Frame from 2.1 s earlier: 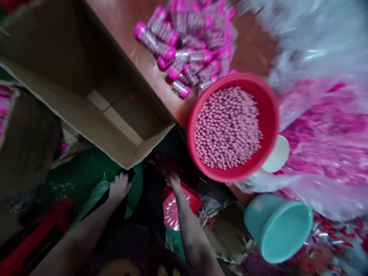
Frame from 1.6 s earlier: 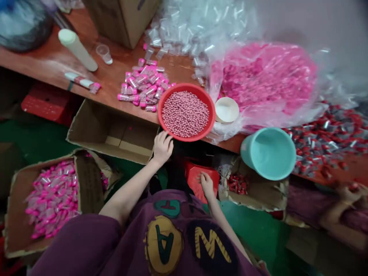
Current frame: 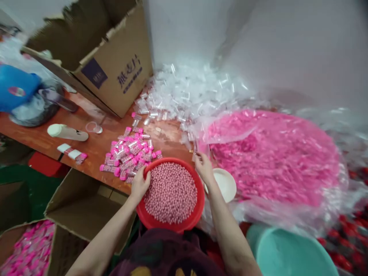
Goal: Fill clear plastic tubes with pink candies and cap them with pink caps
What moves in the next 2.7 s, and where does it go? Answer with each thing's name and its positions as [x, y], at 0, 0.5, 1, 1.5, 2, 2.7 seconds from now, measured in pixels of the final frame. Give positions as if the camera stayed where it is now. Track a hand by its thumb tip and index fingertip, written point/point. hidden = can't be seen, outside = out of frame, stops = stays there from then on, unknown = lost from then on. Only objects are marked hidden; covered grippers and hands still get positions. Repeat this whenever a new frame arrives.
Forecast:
red basin of pink candies: [171, 195] [174, 197] [175, 190] [173, 187] [177, 189] [170, 188]
left hand: [147, 172]/[147, 165] [150, 172]/[150, 170] [152, 177]/[151, 174] [152, 175]/[152, 173] [152, 177]/[151, 175] [147, 170]/[144, 171]
right hand: [197, 156]/[197, 152] [169, 128]/[170, 129] [137, 107]/[139, 104] [133, 121]/[132, 119] [170, 102]/[169, 98] [183, 126]/[183, 118]

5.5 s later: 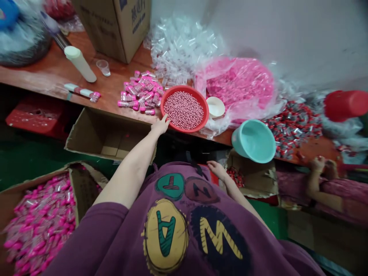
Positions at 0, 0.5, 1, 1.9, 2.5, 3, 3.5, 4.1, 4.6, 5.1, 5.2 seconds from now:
red basin of pink candies: [184, 109] [182, 114] [178, 121] [183, 116] [180, 114] [177, 112] [176, 109] [182, 113] [183, 110] stops
white paper cup: [215, 107] [215, 107] [218, 107] [218, 113] [219, 138] [199, 173] hidden hidden hidden hidden hidden
red plastic stool: [213, 174] [210, 178] [208, 182] [208, 182] [208, 182] [208, 182] [208, 182] [208, 182] [208, 182] [208, 182] hidden
bunch of clear plastic tubes: hidden hidden hidden hidden hidden hidden hidden hidden [174, 94] [178, 86] [178, 87]
left hand: [168, 120]/[165, 115] [186, 130]/[186, 118] [183, 130]/[182, 118] [199, 102]/[200, 103] [197, 108]/[194, 105] [194, 104]/[191, 98] [191, 101]/[190, 95] [196, 108]/[194, 103] unknown
right hand: [208, 165]/[205, 165] [190, 124]/[190, 119] [214, 110]/[210, 110] [215, 118]/[218, 114] [226, 142]/[223, 143] [201, 179]/[202, 181] [191, 144]/[192, 149] [211, 116]/[206, 117] [185, 106]/[186, 94] [177, 89]/[178, 84] [179, 88]/[179, 82]

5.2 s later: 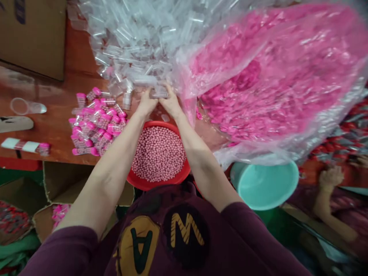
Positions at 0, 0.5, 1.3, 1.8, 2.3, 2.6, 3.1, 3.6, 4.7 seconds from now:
bunch of clear plastic tubes: [159, 91] [153, 145] [135, 154] stops
clear plastic tube: hidden hidden hidden hidden hidden hidden [157, 142] [171, 138] [158, 149]
left hand: [160, 100]/[159, 88] [142, 150]/[149, 139] [149, 178]/[151, 174] [141, 161]/[141, 155] [147, 161]/[149, 156] [150, 167]/[148, 167] [142, 154]/[141, 154] [150, 153]/[150, 147] [153, 154]/[159, 147]
right hand: [158, 97]/[158, 82] [168, 150]/[157, 139] [159, 178]/[156, 169] [156, 155]/[154, 148] [155, 169]/[155, 158] [158, 170]/[157, 160] [155, 152]/[155, 142] [171, 138]/[170, 134] [166, 154]/[157, 141]

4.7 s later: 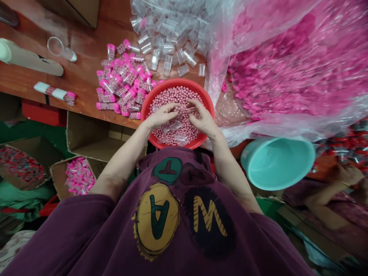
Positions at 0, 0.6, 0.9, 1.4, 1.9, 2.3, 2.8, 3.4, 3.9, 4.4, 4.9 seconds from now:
clear plastic tube: [183, 110] [177, 116] [180, 117] [189, 118] [186, 121] [188, 119] [193, 112] [199, 111] [195, 111] [194, 113] [192, 114]
pink cap: hidden hidden hidden hidden hidden hidden hidden [214, 108] [202, 105] [200, 107] [197, 109]
left hand: [178, 114]/[184, 109] [180, 107]/[180, 113] [183, 108]/[182, 113] [196, 110]/[193, 115] [192, 112]/[190, 118] [193, 110]/[192, 115] [195, 113]/[197, 109] [204, 110]/[203, 106] [205, 110]/[200, 110] [204, 111]/[198, 114] [197, 111]/[196, 112]
right hand: [190, 116]/[183, 102] [183, 117]/[184, 117] [216, 98]/[210, 98] [225, 93]/[227, 89] [246, 83]/[256, 76] [237, 100]/[239, 93] [221, 107]/[221, 105] [218, 104]/[217, 105] [205, 105]/[201, 104] [205, 109]/[198, 105] [200, 111]/[195, 105]

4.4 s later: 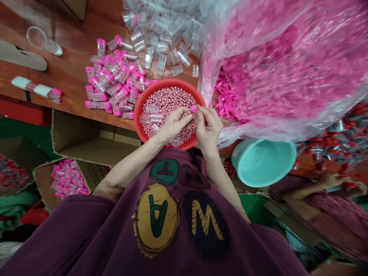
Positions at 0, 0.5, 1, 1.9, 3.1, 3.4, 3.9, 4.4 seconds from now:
clear plastic tube: [187, 114] [185, 115] [177, 112] [179, 118] [180, 119] [180, 120] [177, 119] [179, 125]
pink cap: [193, 109] [191, 110] [181, 107] [185, 114] [185, 115] [183, 116] [179, 115] [184, 122]
left hand: [198, 113]/[192, 116] [191, 113]/[189, 113] [185, 111]/[186, 111] [186, 117]/[187, 114] [189, 124]/[184, 119] [186, 124]/[180, 123] [182, 123]/[177, 121] [183, 128]/[177, 128]
right hand: [199, 111]/[192, 106] [194, 112]/[189, 106] [187, 111]/[181, 105] [190, 119]/[185, 112] [189, 120]/[184, 114] [188, 121]/[182, 115] [183, 124]/[180, 113] [186, 124]/[181, 113]

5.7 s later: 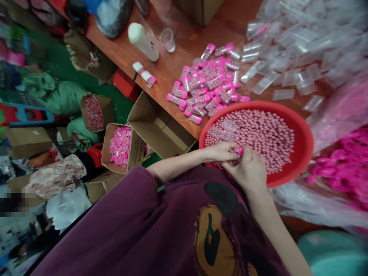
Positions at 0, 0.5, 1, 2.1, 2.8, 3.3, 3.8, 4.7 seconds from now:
clear plastic tube: [234, 153] [178, 116] stops
pink cap: [239, 151] [181, 115] stops
clear plastic tube: hidden hidden hidden [227, 133] [233, 137] [248, 158] [230, 121] [264, 145]
left hand: [245, 159]/[237, 155] [185, 120]/[185, 116] [243, 140]/[248, 134] [221, 136]/[224, 132] [237, 143]/[241, 139] [252, 170]/[252, 168] [229, 126]/[229, 124] [265, 151]/[270, 143]
right hand: [225, 157]/[239, 148] [219, 156]/[222, 143] [272, 166]/[267, 158] [228, 139]/[228, 128] [236, 145]/[237, 137] [246, 161]/[241, 155] [311, 168]/[307, 157] unknown

